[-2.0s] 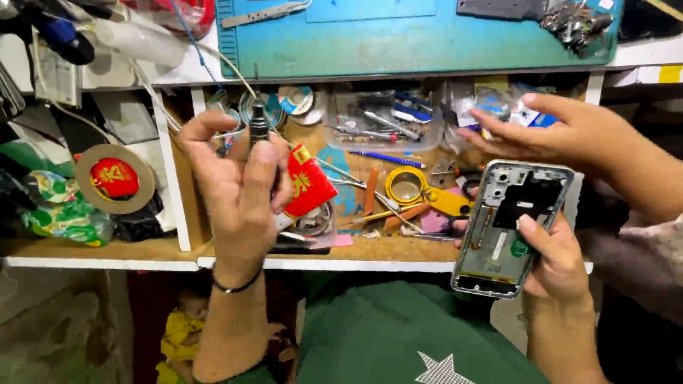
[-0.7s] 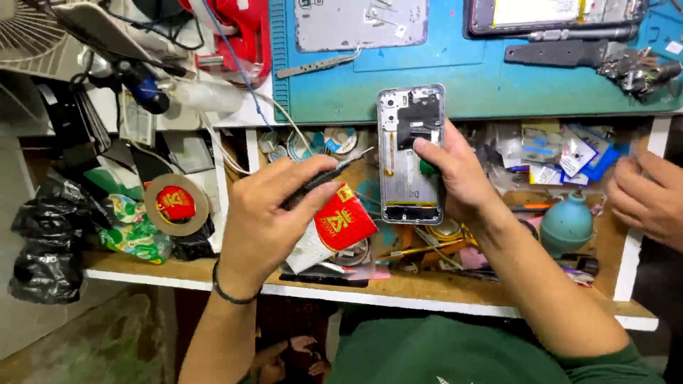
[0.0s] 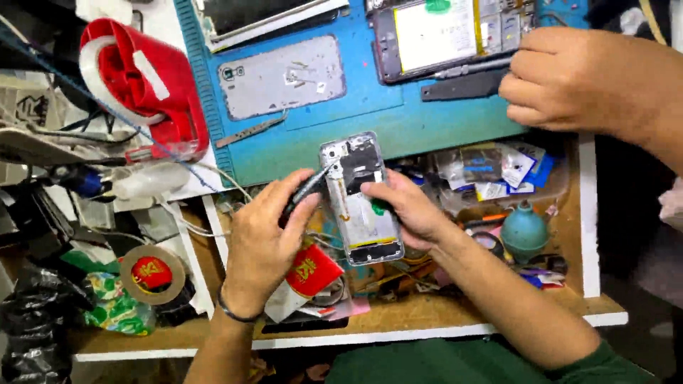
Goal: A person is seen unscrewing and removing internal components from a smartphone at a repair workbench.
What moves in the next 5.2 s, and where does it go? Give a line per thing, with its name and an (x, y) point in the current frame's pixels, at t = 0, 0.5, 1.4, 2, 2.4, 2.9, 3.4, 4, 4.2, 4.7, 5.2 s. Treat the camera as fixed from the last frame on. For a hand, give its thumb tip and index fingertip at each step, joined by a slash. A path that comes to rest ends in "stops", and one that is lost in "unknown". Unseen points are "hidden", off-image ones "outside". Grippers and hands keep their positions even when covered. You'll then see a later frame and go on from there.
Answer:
opened smartphone with exposed internals: (362, 198) (489, 194) (468, 235) (380, 201) (380, 195) (384, 196) (383, 198) (382, 197) (380, 200) (381, 198) (353, 212)
black precision screwdriver: (306, 192) (375, 243) (411, 235) hidden hidden hidden hidden hidden hidden hidden hidden
gray metal precision screwdriver: (466, 69) (466, 69) (343, 126) (267, 162) (287, 158) hidden hidden (338, 172) (335, 192) (313, 203) (289, 226)
left hand: (312, 197)/(312, 171) (371, 253)/(371, 238) (523, 58)/(510, 64) (250, 169)/(256, 155) (267, 169)/(266, 174) (320, 183)/(329, 192) (336, 181)/(347, 184) (319, 189)/(328, 165) (323, 201)/(336, 183) (295, 225)/(307, 206) (338, 231)/(302, 250)
right hand: (360, 187)/(350, 177) (491, 195)/(464, 150) (478, 226)/(463, 193) (390, 203)/(393, 146) (381, 196)/(375, 187) (395, 202)/(391, 212) (394, 202)/(391, 217) (387, 192)/(379, 198) (392, 180)/(375, 199) (386, 176)/(390, 204) (351, 202)/(357, 201)

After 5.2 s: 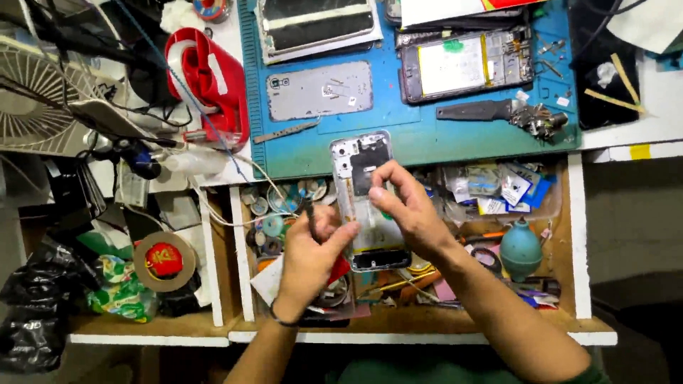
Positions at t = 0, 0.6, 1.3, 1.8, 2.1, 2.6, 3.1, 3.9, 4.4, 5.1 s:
opened smartphone with exposed internals: (369, 202) (374, 188) (377, 189) (378, 191) (378, 194) (375, 193) (375, 193) (382, 192) (380, 187) (377, 189)
gray metal precision screwdriver: (309, 213) (309, 181) (347, 168) hidden hidden hidden hidden hidden hidden hidden
left hand: (353, 221)/(319, 235) (308, 195)/(305, 213) (347, 178)/(356, 170) (370, 173)/(374, 180) (379, 180)/(368, 185) (369, 174)/(363, 186) (357, 180)/(368, 185) (378, 174)/(373, 181) (383, 185)/(373, 182) (373, 174)/(372, 175)
right hand: (369, 191)/(373, 193) (377, 199)/(370, 196) (382, 204)/(367, 184) (378, 197)/(366, 184) (381, 207)/(369, 195) (376, 203)/(367, 198) (378, 204)/(366, 196) (391, 209)/(392, 162) (388, 207)/(399, 153) (388, 211)/(397, 156)

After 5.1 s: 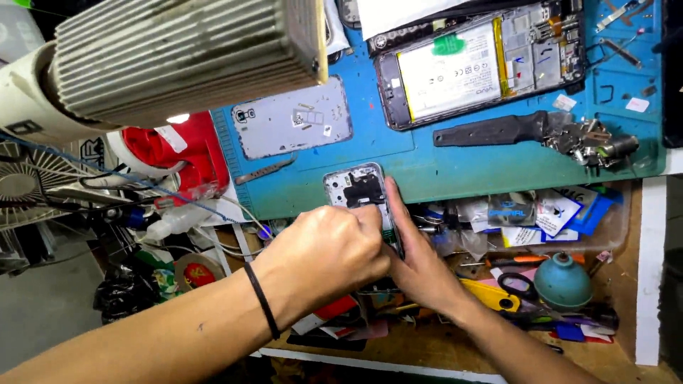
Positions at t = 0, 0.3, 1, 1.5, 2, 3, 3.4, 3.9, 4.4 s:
opened smartphone with exposed internals: (365, 226) (363, 227) (372, 228) (370, 229) (357, 242) (366, 236) (366, 232) (367, 236) (387, 261)
gray metal precision screwdriver: hidden hidden hidden (341, 207) (308, 243) (314, 233) (319, 236) (319, 251) (331, 250)
left hand: (345, 230)/(347, 225) (350, 227)/(347, 231) (329, 212)/(329, 214) (322, 218)/(321, 207) (344, 244)/(315, 256) (347, 229)/(315, 248) (349, 229)/(317, 248) (344, 239)/(324, 254) (359, 255)/(354, 248)
right hand: (380, 251)/(388, 180) (382, 251)/(388, 178) (376, 245)/(386, 177) (380, 242)/(393, 175) (368, 253)/(386, 187) (374, 249)/(406, 186) (374, 247)/(404, 185) (380, 252)/(408, 187) (414, 219)/(369, 217)

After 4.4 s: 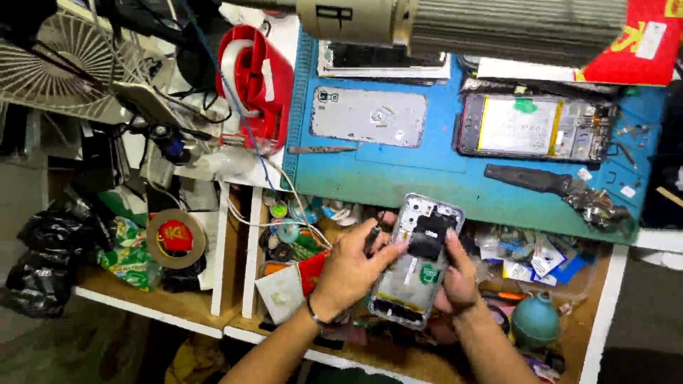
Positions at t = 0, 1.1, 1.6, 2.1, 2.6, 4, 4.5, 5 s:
opened smartphone with exposed internals: (416, 261) (425, 247) (432, 249) (427, 252) (428, 250) (407, 254) (400, 233) (401, 234)
gray metal precision screwdriver: (372, 237) (389, 269) (427, 334) (429, 336) (420, 330) (328, 268) (371, 211) hidden
left hand: (401, 246)/(392, 241) (443, 306)/(413, 304) (418, 307)/(424, 308) (416, 305)/(417, 330) (433, 317)/(412, 325) (332, 274)/(337, 250) (379, 228)/(382, 217) (371, 211)/(391, 200)
right hand: (447, 233)/(402, 222) (470, 245)/(412, 215) (482, 241)/(430, 201) (481, 244)/(461, 187) (475, 246)/(462, 183) (435, 222)/(384, 207) (429, 203)/(389, 200) (430, 204)/(390, 199)

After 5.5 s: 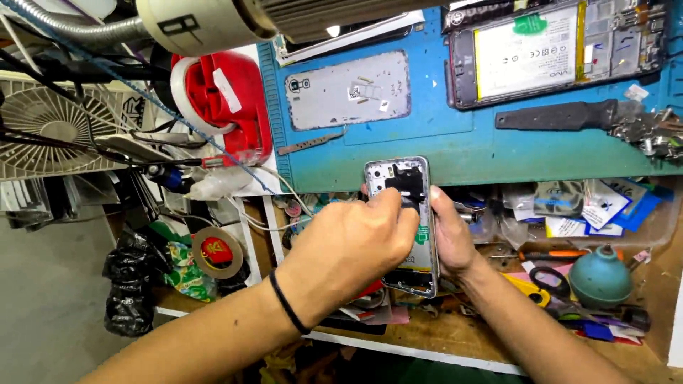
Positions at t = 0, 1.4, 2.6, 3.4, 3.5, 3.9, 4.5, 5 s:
opened smartphone with exposed internals: (401, 226) (401, 227) (411, 228) (438, 222) (482, 206) (581, 210) (572, 209) (473, 245)
gray metal precision screwdriver: hidden hidden (363, 227) (312, 230) (335, 237) hidden hidden hidden
silver screwdriver with red cap: hidden hidden hidden hidden hidden (420, 232) (363, 236) (299, 241)
left hand: (377, 217)/(383, 233) (378, 203)/(389, 204) (355, 232)/(371, 212) (321, 234)/(321, 218) (337, 244)/(339, 227) (389, 235)/(400, 231) (395, 219)/(398, 223) (305, 250)/(287, 234)
right hand: (431, 187)/(384, 192) (425, 193)/(390, 203) (430, 184)/(383, 202) (466, 176)/(402, 169) (512, 161)/(443, 140) (652, 193)/(543, 121) (636, 182)/(535, 141) (507, 214)/(444, 209)

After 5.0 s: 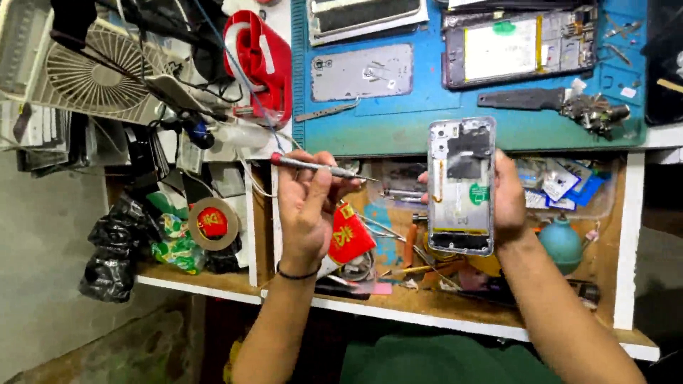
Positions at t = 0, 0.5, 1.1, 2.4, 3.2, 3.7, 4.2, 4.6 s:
opened smartphone with exposed internals: (461, 186) (447, 182) (409, 172) (411, 183) (411, 184) stops
silver screwdriver with red cap: (318, 167) (318, 159) hidden (396, 146) (400, 149) (397, 154) hidden hidden
left hand: (323, 171)/(309, 159) (324, 160)/(280, 129) (370, 161)/(382, 154) (365, 157)/(389, 145) (377, 168)/(389, 149) (384, 182)/(389, 167) (398, 166)/(398, 180) (394, 170)/(397, 181)
right hand: (489, 157)/(439, 155) (466, 151)/(425, 155) (432, 139)/(397, 152) (436, 149)/(394, 162) (436, 150)/(391, 161) (436, 155)/(399, 160) stops

